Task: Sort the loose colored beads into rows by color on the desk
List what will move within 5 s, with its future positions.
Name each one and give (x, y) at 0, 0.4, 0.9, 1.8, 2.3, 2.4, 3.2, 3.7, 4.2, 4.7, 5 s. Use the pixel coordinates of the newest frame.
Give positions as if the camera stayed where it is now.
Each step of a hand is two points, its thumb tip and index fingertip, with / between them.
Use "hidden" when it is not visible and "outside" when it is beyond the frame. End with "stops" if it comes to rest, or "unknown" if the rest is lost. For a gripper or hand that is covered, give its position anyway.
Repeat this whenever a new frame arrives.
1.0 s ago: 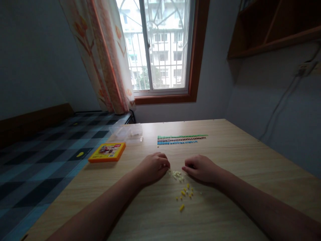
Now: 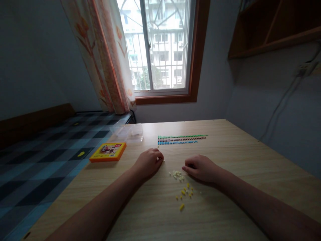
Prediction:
small cream bead: (164, 161) (164, 161) (164, 161) (164, 161) (164, 156) (164, 153) (161, 148) stops
left hand: (161, 160)/(163, 162) (160, 161)/(162, 163) (161, 158)/(164, 158) (160, 147)/(162, 152) (153, 144)/(159, 148) (152, 144)/(158, 147) (152, 144)/(158, 147) (159, 148)/(159, 155) (171, 175)/(164, 175) (169, 174)/(173, 174) (169, 174)/(172, 174)
right hand: (184, 168)/(192, 173) (184, 168)/(192, 173) (184, 167)/(193, 172) (183, 160)/(175, 159) (175, 157)/(166, 157) (173, 154)/(165, 153) (167, 150)/(161, 148) (169, 148)/(166, 149) (175, 172)/(179, 167) (180, 173)/(179, 169) (179, 173)/(179, 168)

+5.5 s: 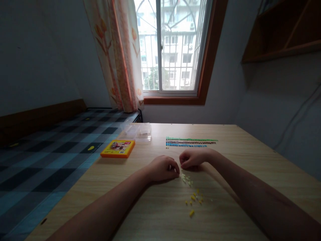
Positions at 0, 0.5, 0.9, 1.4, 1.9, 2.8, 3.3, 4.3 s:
right hand: (184, 169)/(185, 169) (183, 170)/(185, 169) (180, 167)/(184, 167) (179, 166)/(184, 167) (180, 165)/(184, 167) (178, 164)/(183, 166) stops

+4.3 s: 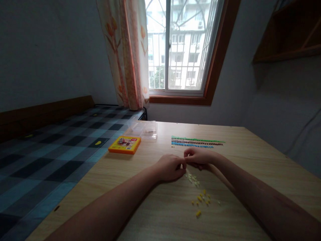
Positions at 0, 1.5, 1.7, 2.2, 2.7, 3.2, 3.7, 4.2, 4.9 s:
left hand: (183, 171)/(185, 171) (184, 176)/(186, 175) (186, 177)/(187, 176) (179, 172)/(181, 172) (178, 166)/(180, 167) (178, 168)/(179, 169) (180, 166)/(180, 167) (183, 166)/(185, 167) (175, 162)/(183, 164)
right hand: (181, 161)/(187, 164) (190, 171)/(191, 168) (192, 175)/(193, 169) (191, 175)/(192, 170) (189, 170)/(191, 169) (186, 171)/(192, 169) (190, 169)/(190, 168) stops

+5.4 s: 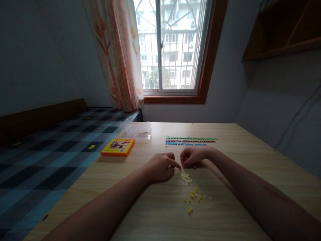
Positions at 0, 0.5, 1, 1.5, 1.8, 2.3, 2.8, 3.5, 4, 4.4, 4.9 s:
left hand: (171, 169)/(182, 170) (170, 165)/(178, 165) (174, 172)/(182, 173) (176, 176)/(184, 177) (175, 172)/(185, 170) (174, 168)/(180, 168) (172, 167)/(178, 166) (174, 168)/(179, 168) (175, 167)/(177, 168) (171, 162)/(174, 163) (171, 163)/(177, 164)
right hand: (184, 168)/(185, 167) (183, 166)/(184, 164) (183, 166)/(184, 164) (188, 172)/(187, 166) (189, 175)/(189, 167) (190, 173)/(189, 166) (187, 168)/(188, 162) (182, 166)/(185, 160) (184, 168)/(186, 161) (186, 164)/(187, 159) (185, 164)/(186, 158)

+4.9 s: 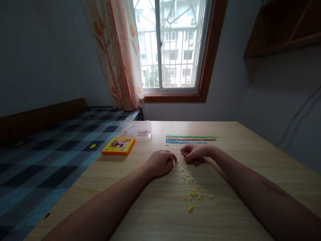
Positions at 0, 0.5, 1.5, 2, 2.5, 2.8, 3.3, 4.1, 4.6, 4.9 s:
left hand: (171, 161)/(177, 162) (171, 163)/(177, 164) (171, 163)/(178, 165) (171, 163)/(177, 164) (171, 163)/(177, 164) (171, 161)/(176, 162) (171, 161)/(179, 162) (171, 159)/(176, 156) (174, 166)/(182, 166) (175, 169)/(184, 171)
right hand: (186, 162)/(187, 157) (186, 162)/(186, 157) (183, 163)/(185, 157) (182, 163)/(185, 157) (183, 164)/(186, 158) (182, 163)/(185, 159) (182, 160)/(185, 158) (179, 162)/(184, 158) (178, 161)/(185, 158) (179, 158)/(185, 158)

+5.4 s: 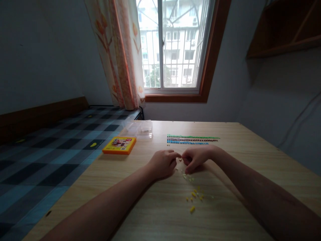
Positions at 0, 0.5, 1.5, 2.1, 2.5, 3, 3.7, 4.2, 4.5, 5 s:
left hand: (175, 161)/(182, 159) (171, 155)/(177, 154) (171, 157)/(176, 158) (173, 160)/(177, 161) stops
right hand: (187, 174)/(191, 166) (182, 173)/(191, 166) (185, 169)/(188, 166) (184, 166)/(188, 163) (181, 165)/(186, 162) (180, 162)/(185, 161) stops

